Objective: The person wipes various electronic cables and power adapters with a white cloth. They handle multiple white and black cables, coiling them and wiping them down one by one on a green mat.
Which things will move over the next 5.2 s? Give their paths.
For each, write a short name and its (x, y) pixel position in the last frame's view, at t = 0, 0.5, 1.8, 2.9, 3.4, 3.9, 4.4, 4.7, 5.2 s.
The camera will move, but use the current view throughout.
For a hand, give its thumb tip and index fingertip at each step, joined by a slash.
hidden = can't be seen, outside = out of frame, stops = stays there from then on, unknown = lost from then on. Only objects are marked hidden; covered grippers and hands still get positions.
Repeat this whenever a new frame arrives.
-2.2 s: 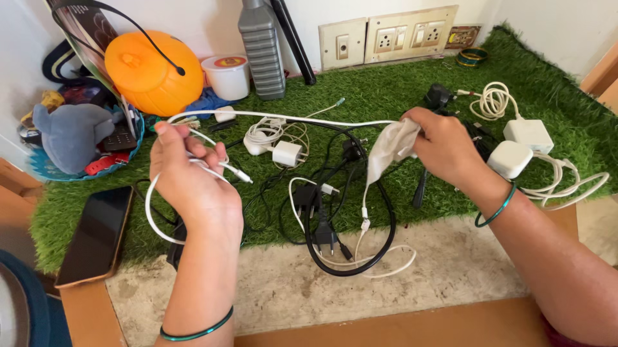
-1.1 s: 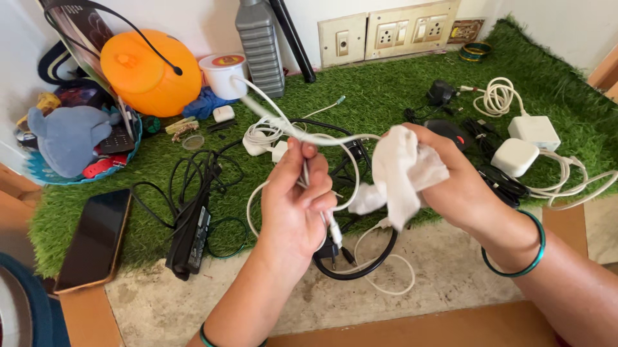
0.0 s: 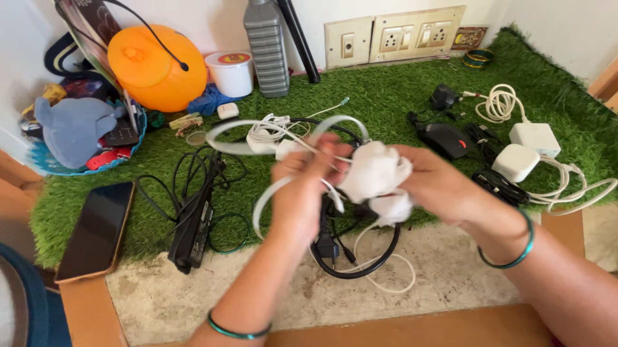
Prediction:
white cloth: (377, 177) (435, 135) (392, 178) (329, 169) (388, 160) (375, 182) (388, 241) (391, 282) (387, 171)
long white charging cable: (295, 159) (238, 152) (355, 196) (343, 192) (321, 170) (309, 174) (356, 236) (376, 275) (348, 162)
left hand: (330, 147)/(336, 141) (237, 132)/(240, 128) (389, 208)/(381, 182) (370, 202)/(366, 201) (322, 158)/(330, 152) (346, 156)/(348, 159) (354, 327)/(367, 324) (352, 342)/(371, 336) (328, 157)/(313, 147)
right hand: (385, 178)/(368, 161) (426, 130)/(402, 127) (396, 161)/(380, 139) (345, 215)/(339, 158) (425, 159)/(422, 135) (364, 179)/(365, 151) (398, 259)/(327, 189) (422, 323)/(312, 247) (391, 146)/(389, 143)

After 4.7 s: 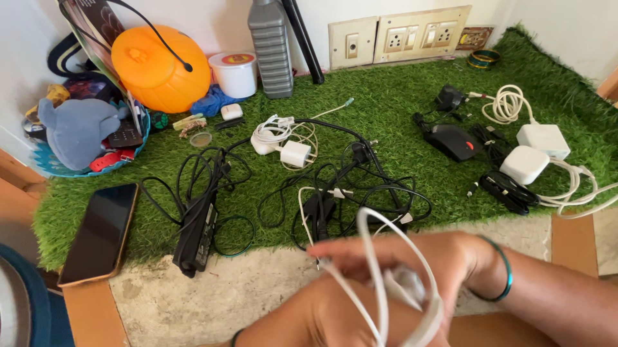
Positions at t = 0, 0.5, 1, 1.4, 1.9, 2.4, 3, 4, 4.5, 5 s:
white cloth: (406, 287) (396, 173) (417, 150) (437, 152) (457, 153) (445, 197) (393, 167) (424, 140) (377, 196) (461, 163)
long white charging cable: (391, 280) (357, 164) (351, 156) (374, 175) (390, 117) (359, 140) (354, 149) (378, 176) (302, 152) (383, 180)
left hand: outside/(386, 343) (336, 159)/(320, 148) (307, 140)/(298, 115) (385, 180)/(388, 178) (338, 149)/(359, 148) (360, 163)/(369, 145) (326, 165)/(363, 176) (363, 175)/(401, 191) (266, 132)/(309, 120) (378, 183)/(391, 201)
right hand: (442, 331)/(322, 251) (400, 147)/(398, 144) (402, 142)/(447, 82) (396, 178)/(383, 155) (487, 88)/(487, 83) (379, 222)/(361, 210) (387, 149)/(385, 122) (402, 146)/(410, 118) (358, 210)/(356, 179) (425, 160)/(426, 147)

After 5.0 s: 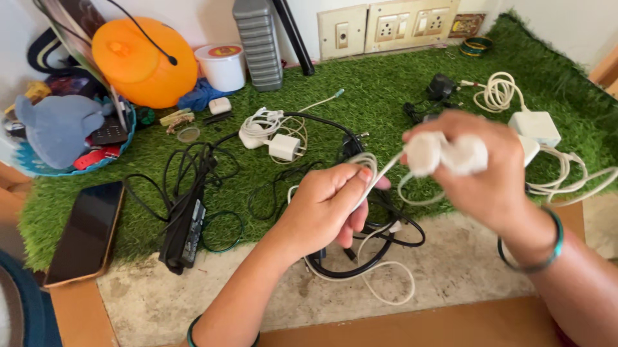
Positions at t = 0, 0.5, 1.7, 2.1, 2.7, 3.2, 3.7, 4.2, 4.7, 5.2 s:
white cloth: (444, 154) (350, 197) (350, 229) (383, 175) (386, 150) (379, 156) (378, 166) (351, 171) (424, 165) (411, 108)
long white charging cable: (367, 173) (246, 147) (288, 150) (362, 212) (342, 172) (355, 173) (371, 177) (367, 173) (362, 168) (357, 163)
left hand: (362, 176)/(377, 194) (215, 126)/(237, 110) (252, 129)/(279, 140) (368, 188)/(367, 215) (328, 149)/(328, 131) (337, 155)/(334, 128) (354, 173)/(351, 160) (348, 179)/(347, 177) (345, 175)/(351, 175) (339, 159)/(340, 150)
right hand: (408, 152)/(409, 139) (368, 193)/(349, 176) (357, 227)/(341, 205) (367, 234)/(367, 140) (372, 161)/(363, 138) (377, 164)/(361, 126) (398, 165)/(367, 144) (342, 205)/(351, 132) (368, 177)/(350, 156) (421, 109)/(415, 105)

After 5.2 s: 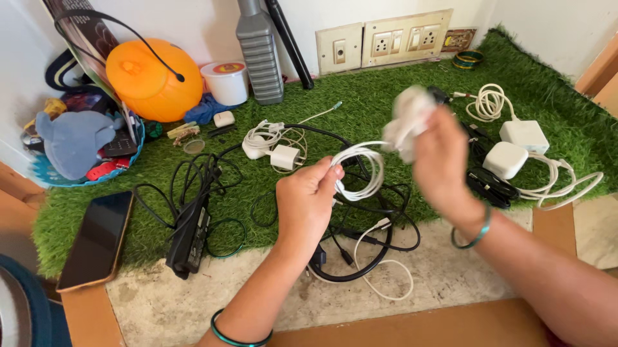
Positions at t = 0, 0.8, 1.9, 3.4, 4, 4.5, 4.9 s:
white cloth: (408, 120) (367, 156) (362, 168) (352, 156) (352, 162) (351, 160) (358, 138)
long white charging cable: (358, 172) (362, 187) (355, 181) (353, 177) (355, 189) (357, 184) (349, 169)
left hand: (341, 168)/(342, 159) (347, 181)/(349, 179) (365, 189)/(355, 163) (342, 175)/(344, 164) (341, 193)/(348, 182) (344, 177)/(349, 166) (332, 168)/(336, 154)
right hand: (418, 122)/(413, 118) (380, 171)/(369, 149) (383, 171)/(365, 141) (365, 173)/(352, 138) (363, 181)/(344, 155) (371, 171)/(352, 150) (380, 154)/(370, 125)

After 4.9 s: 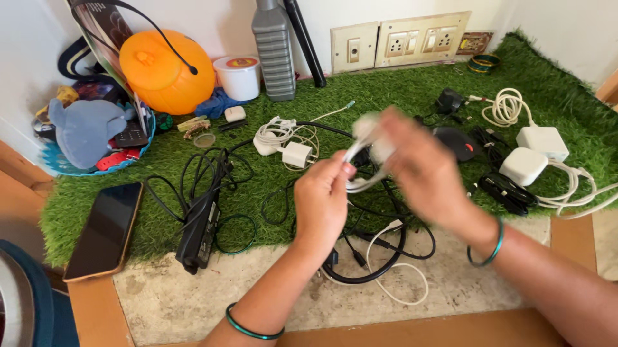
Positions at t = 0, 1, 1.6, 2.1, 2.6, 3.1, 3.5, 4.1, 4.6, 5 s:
white cloth: (374, 137) (361, 170) (391, 155) (405, 139) (393, 165) (428, 135) (417, 145) (440, 104) (366, 196) (360, 178)
long white charging cable: (363, 169) hidden (365, 152) (349, 144) (371, 147) (414, 116) (400, 137) stops
black power cord with two-pin plug: hidden hidden (325, 252) (325, 252) (325, 252) (325, 252) (325, 252) (325, 252) (325, 252) (323, 182)
black plug adapter with thin cable: hidden hidden (360, 154) (360, 154) (360, 154) (360, 154) (360, 154) (360, 154) (360, 154) (337, 126)
left hand: (345, 167)/(349, 153) (350, 175)/(353, 169) (351, 168)/(354, 149) (341, 167)/(339, 151) (360, 178)/(360, 158) (354, 170)/(347, 152) (330, 164)/(322, 146) (351, 190)/(327, 175) (346, 204)/(331, 191) (333, 156)/(319, 152)
right hand: (395, 154)/(387, 123) (381, 176)/(355, 155) (391, 163)/(386, 134) (405, 142)/(393, 136) (387, 159)/(382, 153) (424, 130)/(420, 124) (406, 144)/(420, 132) (440, 106)/(459, 97) (383, 195)/(364, 189) (366, 201)/(361, 179)

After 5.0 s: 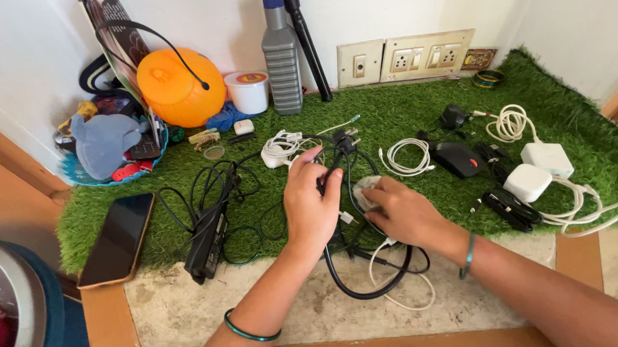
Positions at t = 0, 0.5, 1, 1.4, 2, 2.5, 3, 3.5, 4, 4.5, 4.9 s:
white cloth: (366, 192) (405, 181) (375, 227) (386, 194) (444, 164) (471, 131) (379, 187) (367, 200) (389, 163) (331, 258) (345, 227)
black power cord with two-pin plug: (330, 198) (333, 186) (308, 203) (382, 210) (436, 209) (393, 181) (366, 194) (364, 215) (342, 197) (346, 213) (357, 206)
black plug adapter with thin cable: (344, 143) (334, 158) (326, 170) stops
left hand: (339, 171)/(326, 167) (326, 168)/(329, 151) (265, 153)/(267, 145) (378, 203)/(370, 184) (359, 222)/(360, 189) (331, 168)/(337, 169) (359, 186)/(363, 184) (376, 207)/(385, 204) (335, 176)/(341, 176) (329, 179)/(341, 187) (345, 184)/(358, 193)
right hand: (372, 214)/(368, 193) (401, 169)/(399, 161) (361, 220)/(351, 208) (374, 202)/(366, 185) (443, 131)/(432, 141) (473, 106)/(472, 92) (398, 183)/(384, 174) (393, 199)/(376, 184) (396, 176)/(390, 152) (359, 253)/(345, 248) (353, 243)/(348, 234)

